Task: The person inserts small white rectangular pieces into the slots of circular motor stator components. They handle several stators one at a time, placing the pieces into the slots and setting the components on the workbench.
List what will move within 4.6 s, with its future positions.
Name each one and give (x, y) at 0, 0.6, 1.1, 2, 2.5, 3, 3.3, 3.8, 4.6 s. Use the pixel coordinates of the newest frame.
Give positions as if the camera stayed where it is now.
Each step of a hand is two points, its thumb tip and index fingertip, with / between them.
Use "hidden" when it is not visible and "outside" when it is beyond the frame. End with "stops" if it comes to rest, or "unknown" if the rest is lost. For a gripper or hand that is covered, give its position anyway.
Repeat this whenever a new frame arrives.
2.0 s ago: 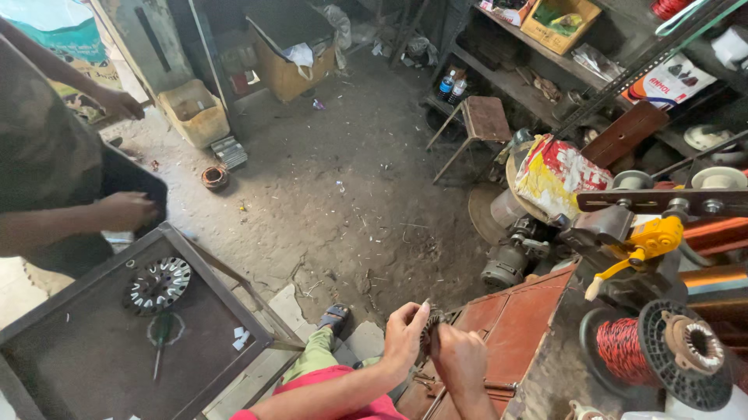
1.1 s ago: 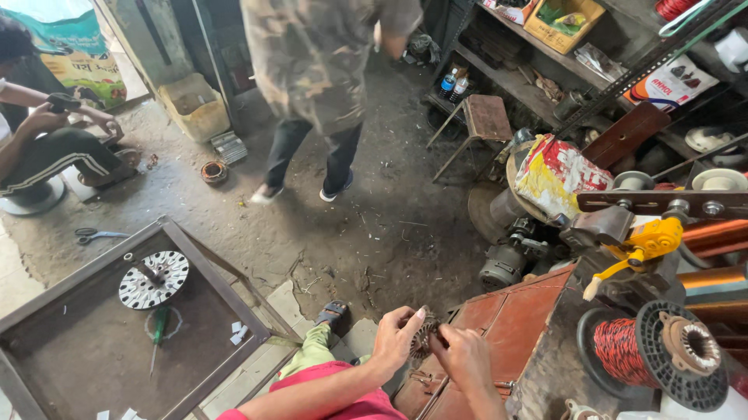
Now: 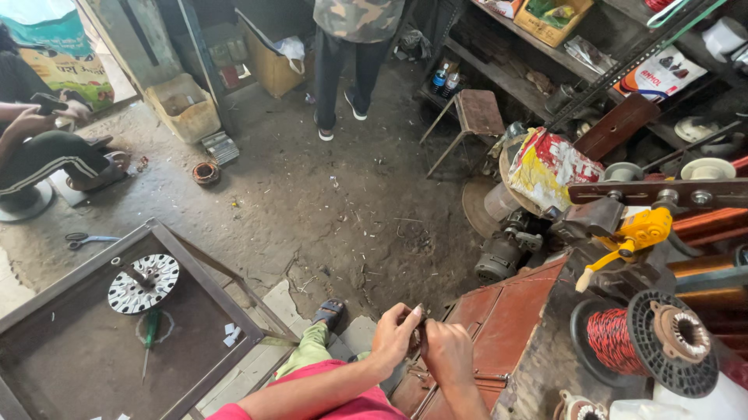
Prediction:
rusty stator with empty slots: (417, 334) (419, 341) (418, 347) (428, 355) (430, 343) (443, 364) (431, 363) (416, 338) (427, 370)
left hand: (418, 307)/(415, 322) (426, 311)/(423, 327) (428, 313)/(425, 330) (426, 311)/(434, 321) (427, 302)/(434, 323) (455, 359)/(446, 344) (442, 349)/(441, 341) (424, 317)/(437, 328) (460, 360)/(463, 355)
right hand: (424, 328)/(428, 335) (434, 340)/(447, 319) (438, 339)/(436, 327) (462, 339)/(441, 329) (474, 330)/(457, 322) (471, 359)/(455, 343) (476, 358)/(446, 346) (443, 337)/(441, 335) outside/(483, 403)

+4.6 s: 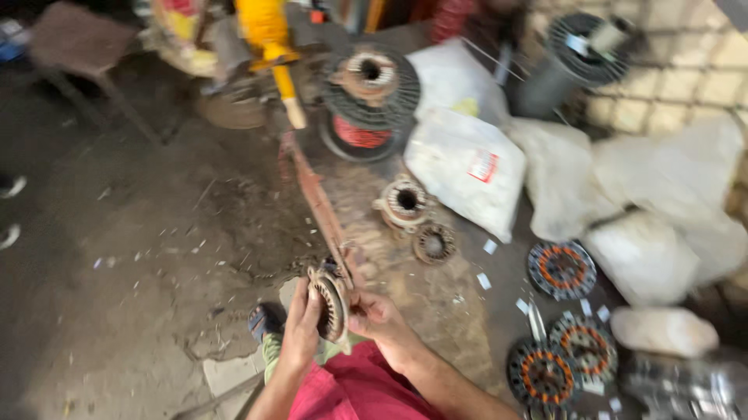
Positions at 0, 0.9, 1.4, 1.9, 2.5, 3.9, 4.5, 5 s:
rusty stator with empty slots: (330, 303) (474, 296) (467, 275) stops
rusty stator with white slot inserts: (404, 201) (406, 205) (329, 258) (277, 304) (272, 318) (290, 327) (303, 334) (302, 333)
left hand: (314, 290)/(320, 275) (422, 211)/(413, 182) (293, 263)/(320, 231) (242, 336)/(255, 278) (234, 344)/(244, 289) (239, 345)/(271, 295) (260, 333)/(288, 295) (259, 327)/(290, 293)
right hand: (350, 321)/(339, 312) (466, 295)/(478, 280) (354, 266)/(365, 246) (286, 295)/(293, 287) (283, 340)/(274, 301) (309, 306)/(305, 300) (319, 311)/(306, 311) (328, 316)/(306, 310)

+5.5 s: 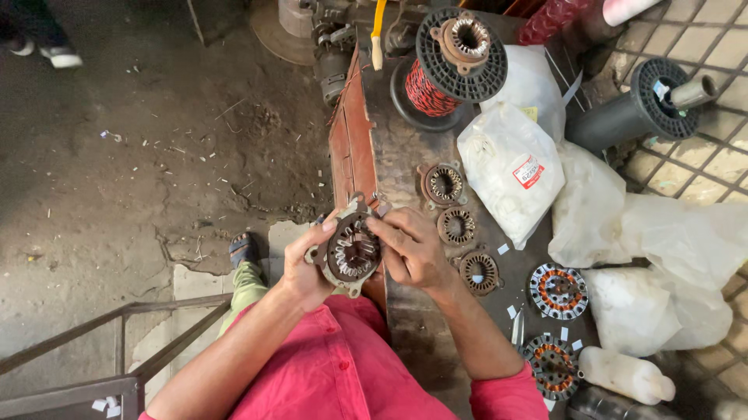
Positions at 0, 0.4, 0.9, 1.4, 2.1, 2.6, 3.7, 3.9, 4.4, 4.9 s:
rusty stator with white slot inserts: (352, 250) (353, 255) (350, 258) (346, 257) (346, 261) (345, 251) (339, 245) (338, 245) (336, 245) (334, 235)
left hand: (326, 223)/(358, 208) (330, 229)/(361, 213) (330, 230)/(356, 219) (326, 235)/(350, 222) (330, 237)/(356, 228) (334, 233)/(354, 221) (327, 228)/(341, 213) (329, 229)/(343, 212) (330, 233)/(341, 218) (334, 236)/(330, 208)
right hand: (386, 238)/(370, 221) (382, 247)/(369, 230) (380, 256)/(364, 229) (369, 268)/(360, 235) (370, 262)/(360, 238) (364, 278)/(356, 238) (355, 286)/(345, 244) (349, 289)/(342, 246) (350, 292)/(339, 251) (343, 299)/(341, 244)

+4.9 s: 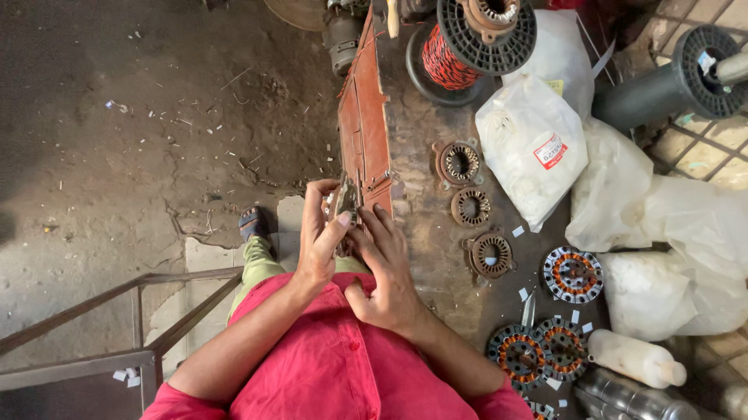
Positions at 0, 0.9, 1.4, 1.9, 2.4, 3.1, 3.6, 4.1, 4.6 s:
left hand: (344, 218)/(340, 188) (334, 210)/(340, 186) (325, 209)/(335, 184) (319, 203)/(334, 183) (329, 210)/(341, 189) (319, 209)/(339, 187) (313, 206)/(338, 185) (315, 206)/(342, 187) (310, 213)/(340, 181)
right hand: (352, 283)/(352, 227) (353, 270)/(346, 230) (352, 273)/(345, 237) (356, 273)/(348, 238) (365, 264)/(347, 240) (367, 266)/(350, 246) (372, 271)/(355, 246) (370, 257)/(354, 247) (381, 271)/(365, 249)

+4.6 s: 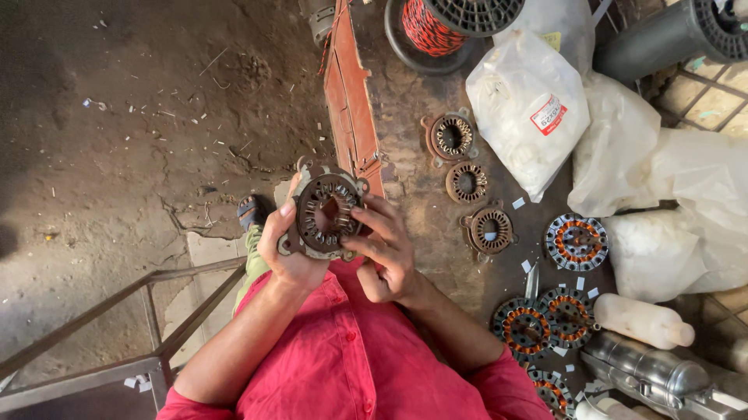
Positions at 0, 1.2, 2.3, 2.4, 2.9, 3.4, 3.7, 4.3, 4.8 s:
rusty stator with white slot inserts: (327, 213) (356, 207) (284, 222) (290, 220) (297, 221) (293, 227) (290, 225) (300, 238) (297, 241)
left hand: (285, 208)/(316, 169) (374, 239)/(347, 168) (261, 228)/(281, 182) (267, 227)/(286, 181) (284, 239)/(294, 184) (273, 227)/(292, 187) (270, 223)/(285, 187) (283, 223)/(303, 199) (280, 218)/(303, 199)
right hand: (370, 258)/(351, 239) (404, 202)/(361, 186) (325, 208)/(320, 189) (318, 215)/(312, 192) (322, 210)/(326, 204) (304, 216)/(296, 199) (319, 206)/(318, 200) (319, 226)/(316, 221) (307, 225)/(302, 218)

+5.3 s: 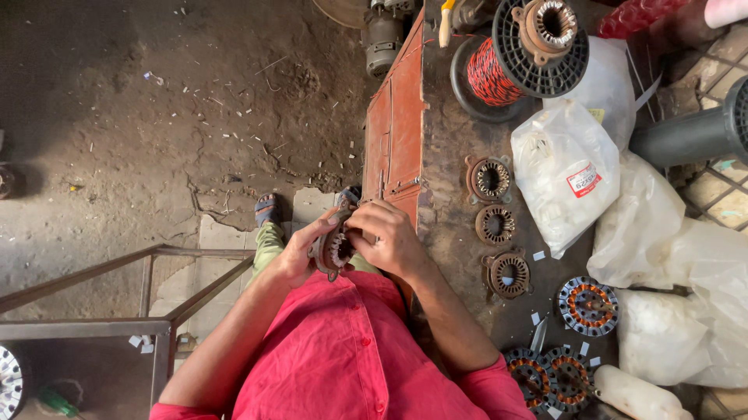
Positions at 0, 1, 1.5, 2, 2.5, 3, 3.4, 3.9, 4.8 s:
rusty stator with white slot inserts: (334, 243) (331, 244) (332, 243) (333, 238) (337, 225) (337, 223) (334, 218) (314, 209) (332, 213)
left hand: (328, 220)/(347, 204) (327, 219)/(348, 217) (330, 222)/(347, 209) (326, 221)/(342, 203) (333, 220)/(342, 204) (328, 214)/(332, 207) (322, 205)/(326, 202) (311, 202)/(311, 196) (323, 208)/(325, 199)
right hand: (351, 236)/(350, 224) (348, 238)/(344, 231) (358, 238)/(360, 225) (350, 230)/(352, 218) (352, 225)/(353, 220) (358, 220)/(363, 219) (346, 234)/(349, 216) (362, 226)/(364, 220) (339, 239)/(340, 227)

